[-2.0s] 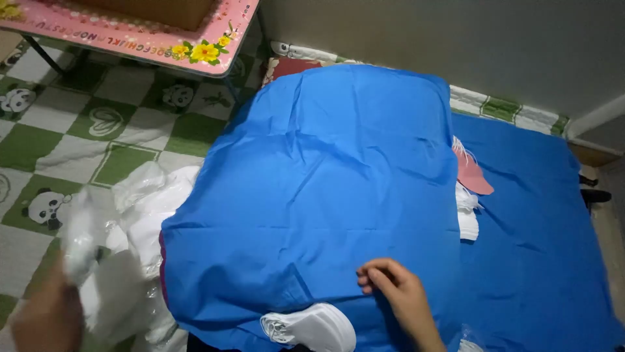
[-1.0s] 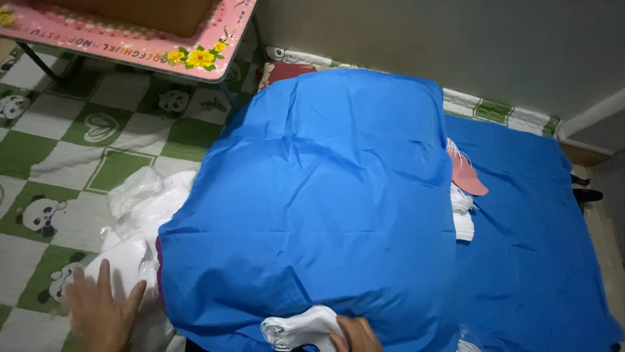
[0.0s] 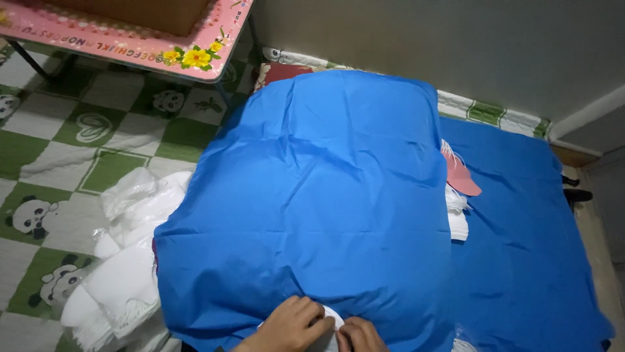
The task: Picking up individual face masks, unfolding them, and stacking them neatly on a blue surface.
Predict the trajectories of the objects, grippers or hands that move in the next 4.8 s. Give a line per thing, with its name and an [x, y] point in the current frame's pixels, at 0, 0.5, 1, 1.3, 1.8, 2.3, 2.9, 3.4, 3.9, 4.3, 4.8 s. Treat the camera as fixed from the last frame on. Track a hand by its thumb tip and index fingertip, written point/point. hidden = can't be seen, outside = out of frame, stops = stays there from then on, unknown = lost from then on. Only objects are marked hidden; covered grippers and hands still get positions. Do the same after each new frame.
white face mask: hidden [327, 341] [339, 228] [329, 221] [329, 221] [335, 224] stops
left hand: [324, 327]/[330, 319] [322, 328]/[322, 327] [297, 210]/[300, 196] [293, 204]/[294, 193] [291, 209]/[292, 195] [310, 321]/[318, 311] [315, 332]/[310, 329] [318, 340]/[325, 324] [323, 337]/[314, 340] [327, 344]/[324, 334] [332, 329]/[329, 282]
right hand: [338, 330]/[341, 331] [339, 344]/[334, 331] [357, 243]/[373, 213] [347, 233]/[352, 214] [346, 232]/[353, 213] [343, 320]/[340, 302] [328, 339]/[329, 334] [328, 335]/[330, 322] [332, 338]/[333, 332] [334, 337]/[338, 337] [355, 339]/[349, 332]

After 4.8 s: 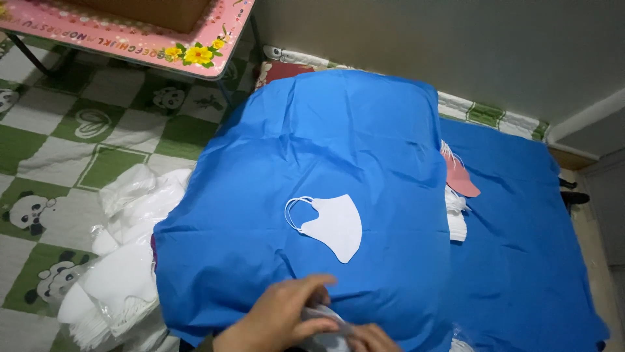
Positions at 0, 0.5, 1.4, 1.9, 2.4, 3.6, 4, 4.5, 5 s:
white face mask: [322, 328] [338, 220] [331, 222] [337, 223] [337, 223] hidden hidden hidden hidden
left hand: [335, 330]/[332, 284] [299, 201]/[304, 190] [293, 209]/[295, 195] [317, 319]/[320, 308] [322, 331]/[319, 329] [301, 200]/[307, 193] [294, 207]/[299, 193] [292, 204]/[296, 199] [328, 321]/[329, 302]
right hand: [355, 340]/[349, 333] [358, 236]/[363, 214] [352, 232]/[358, 214] [351, 306]/[351, 283] [335, 337]/[333, 324] [361, 233]/[363, 215] [354, 231]/[357, 214] [353, 233]/[358, 215] [363, 289]/[364, 270]

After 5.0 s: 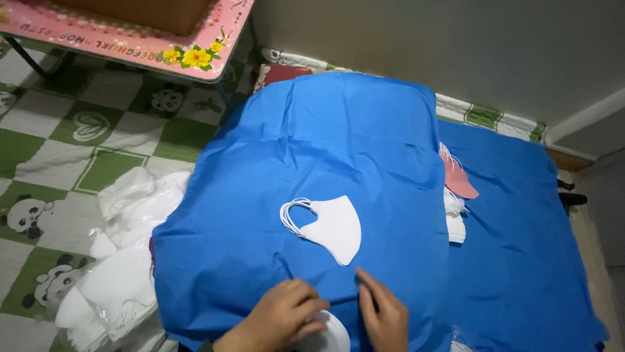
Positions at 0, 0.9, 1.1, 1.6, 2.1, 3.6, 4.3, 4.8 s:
white face mask: hidden hidden hidden hidden hidden [317, 325] [335, 222] [332, 223]
left hand: [326, 325]/[327, 307] [314, 325]/[316, 322] [317, 330]/[317, 327] [318, 338]/[319, 329] [312, 335]/[313, 328] [321, 303]/[322, 290] [299, 202]/[303, 192] [292, 207]/[296, 200]
right hand: [361, 292]/[362, 273] [330, 336]/[332, 331] [329, 339]/[331, 329] [329, 338]/[329, 333] [329, 336]/[329, 330] [343, 338]/[341, 329] [360, 236]/[363, 216] [353, 236]/[355, 218]

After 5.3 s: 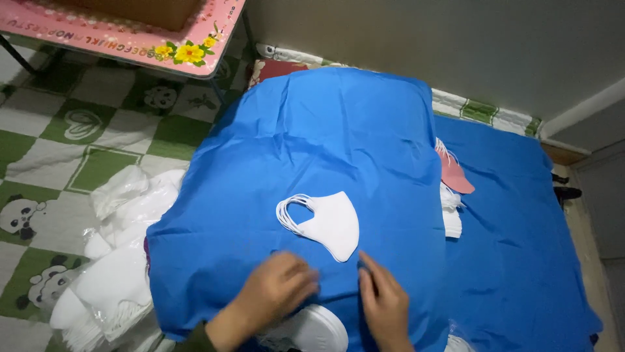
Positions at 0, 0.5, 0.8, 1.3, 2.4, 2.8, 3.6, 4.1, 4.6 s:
white face mask: hidden hidden [313, 331] [310, 345] [337, 226] [330, 223] [327, 223] [335, 226] [335, 226]
left hand: [315, 286]/[316, 274] [305, 331]/[313, 315] [303, 331]/[307, 325] [308, 339]/[304, 337] [296, 198]/[304, 191] [290, 208]/[297, 195] [292, 209]/[293, 190] [310, 313]/[317, 296] [302, 325]/[309, 310]
right hand: [362, 277]/[363, 255] [329, 335]/[326, 322] [322, 332]/[332, 334] [326, 344]/[325, 337] [363, 238]/[364, 217] [355, 233]/[358, 214] [352, 233]/[353, 213] [352, 308]/[347, 287] [328, 335]/[326, 322]

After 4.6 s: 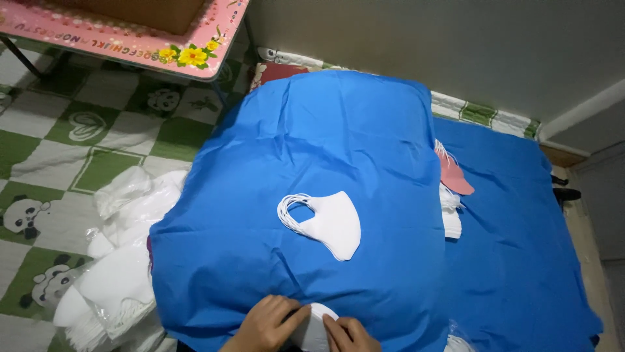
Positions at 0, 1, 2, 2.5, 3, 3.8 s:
white face mask: [314, 329] [316, 347] [334, 216] [329, 214] stops
left hand: [302, 320]/[310, 306] [315, 349]/[322, 314] [293, 200]/[302, 189] [288, 205]/[297, 194] [297, 211]/[297, 189] [309, 325]/[317, 307]
right hand: [329, 332]/[326, 319] outside/[330, 339] [358, 226]/[358, 206] [350, 230]/[347, 211] [358, 234]/[363, 213] [333, 331]/[329, 317]

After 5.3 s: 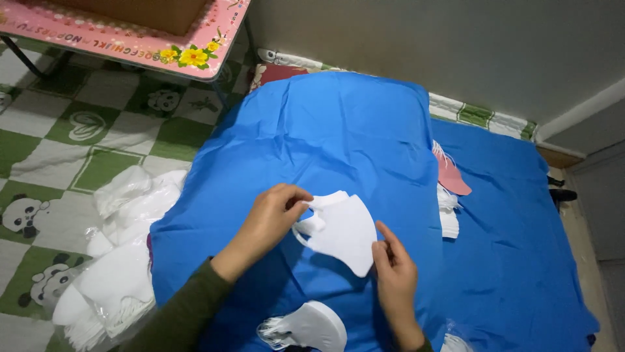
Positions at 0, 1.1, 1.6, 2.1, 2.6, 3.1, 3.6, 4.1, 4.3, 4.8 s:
white face mask: [345, 233] [333, 215] [336, 219] [336, 219] [336, 219] [336, 219] [336, 219] hidden hidden hidden
white face mask: hidden hidden hidden hidden [317, 329] [316, 342] [344, 272] [337, 220] [334, 220] [329, 218]
left hand: [305, 206]/[309, 200] [295, 198]/[300, 191] [296, 204]/[295, 178] [309, 319]/[317, 308] [307, 322]/[313, 311] [312, 337]/[310, 333] [298, 255]/[308, 236] [298, 196]/[305, 188] [294, 199]/[301, 193] [290, 201]/[294, 196]
right hand: [374, 247]/[381, 225] [354, 231]/[363, 212] [356, 235]/[366, 216] [351, 306]/[348, 288] [332, 333]/[329, 319] [328, 339]/[327, 333] [372, 286]/[380, 262] [360, 232]/[363, 213] [356, 231]/[360, 213] [351, 230]/[355, 213]

